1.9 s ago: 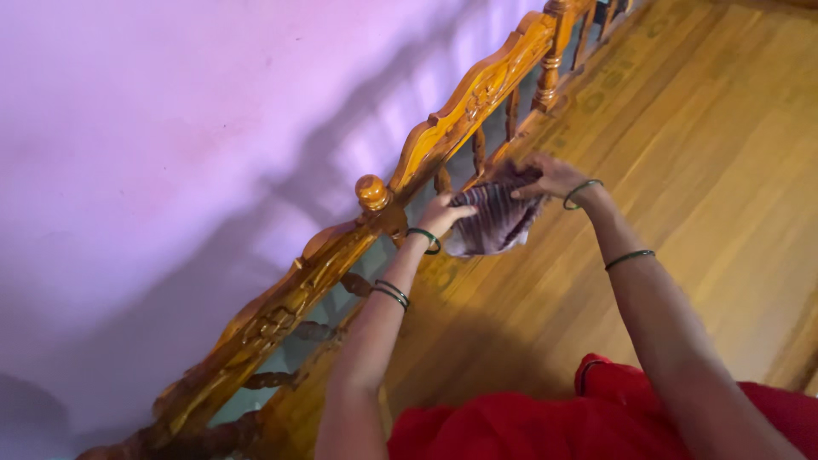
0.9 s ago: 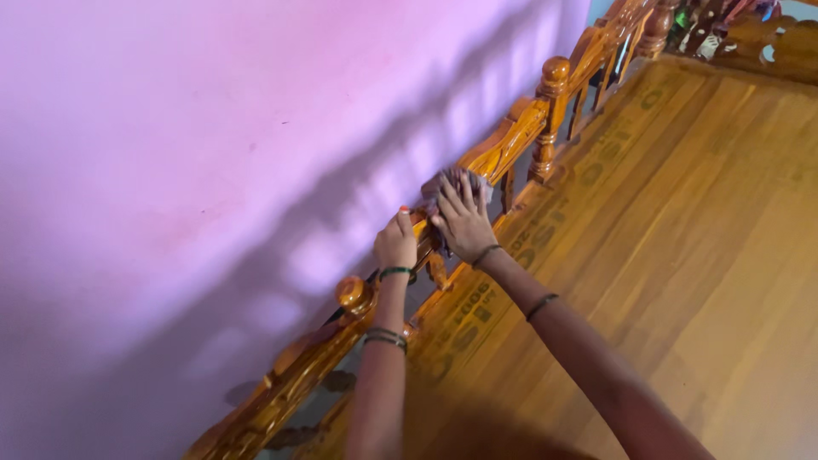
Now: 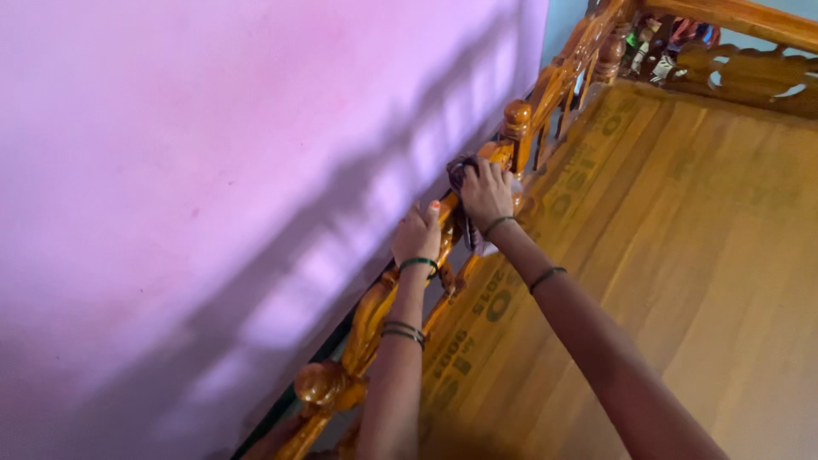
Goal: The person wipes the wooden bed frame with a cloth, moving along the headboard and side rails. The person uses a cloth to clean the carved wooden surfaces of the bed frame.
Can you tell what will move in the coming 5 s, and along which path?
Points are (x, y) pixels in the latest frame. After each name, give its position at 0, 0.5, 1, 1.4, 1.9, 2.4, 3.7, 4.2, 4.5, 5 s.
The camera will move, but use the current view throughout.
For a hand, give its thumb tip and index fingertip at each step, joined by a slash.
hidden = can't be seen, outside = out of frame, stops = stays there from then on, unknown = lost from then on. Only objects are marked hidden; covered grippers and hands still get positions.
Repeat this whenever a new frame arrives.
striped maroon cloth: (478, 198) (514, 156) (497, 194) (457, 231) (473, 221) (500, 192) (432, 276) (400, 346) (412, 369) (382, 399)
left hand: (433, 201)/(415, 201) (434, 201)/(418, 207) (434, 204)/(418, 207) (431, 202)/(416, 204) (431, 200)/(416, 205) (432, 200)/(418, 206) (366, 299)/(357, 289) (355, 299)/(357, 288) (353, 304)/(353, 287) (275, 344)/(296, 315)
right hand: (467, 185)/(470, 173) (538, 102)/(536, 106) (493, 134)/(500, 139) (445, 237)/(446, 232) (463, 218)/(473, 205) (493, 174)/(498, 168) (427, 282)/(430, 261) (405, 363)/(398, 342) (411, 338)/(405, 334) (390, 380)/(387, 379)

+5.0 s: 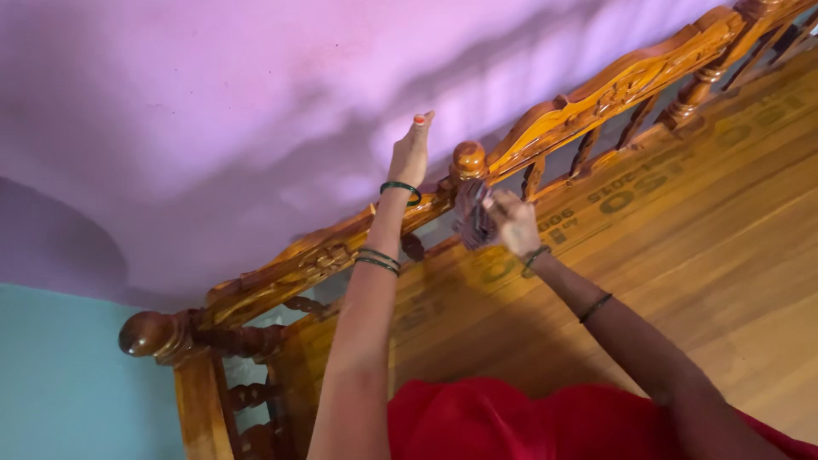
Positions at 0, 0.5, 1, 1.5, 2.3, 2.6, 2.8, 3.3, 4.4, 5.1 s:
striped maroon cloth: (474, 213) (471, 172) (474, 155) (462, 162) (477, 218) (465, 233) (446, 272) (491, 158) (472, 202) (526, 178)
left hand: (420, 115)/(432, 115) (372, 115)/(393, 114) (383, 111)/(407, 118) (378, 107)/(405, 114) (363, 118)/(390, 127) (360, 123)/(384, 131) (370, 119)/(396, 127) (390, 103)/(413, 114) (482, 127)/(474, 128) (480, 116)/(479, 131)
right hand: (489, 200)/(485, 201) (485, 151)/(490, 136) (439, 177)/(438, 156) (447, 172)/(452, 140) (468, 229)/(459, 208) (461, 234)/(459, 207) (444, 232)/(431, 219) (481, 178)/(483, 140) (454, 210)/(478, 189) (514, 189)/(523, 177)

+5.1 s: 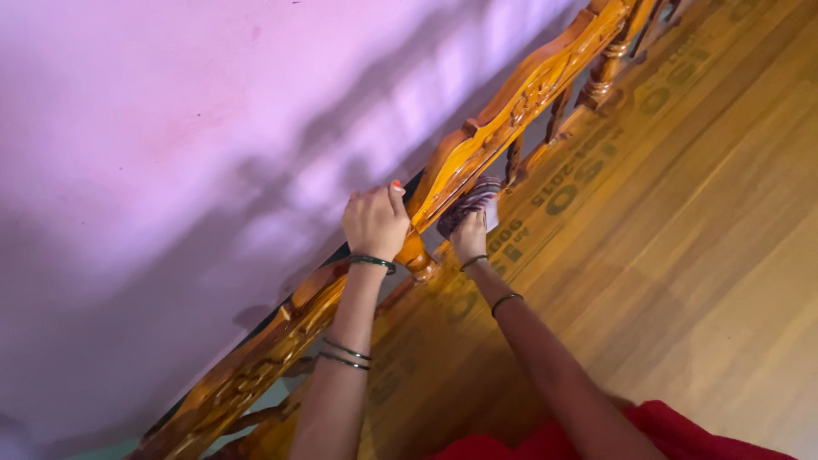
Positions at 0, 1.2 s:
striped maroon cloth: (470, 204) (467, 250)
right hand: (462, 219)/(467, 204) (463, 261)/(450, 250)

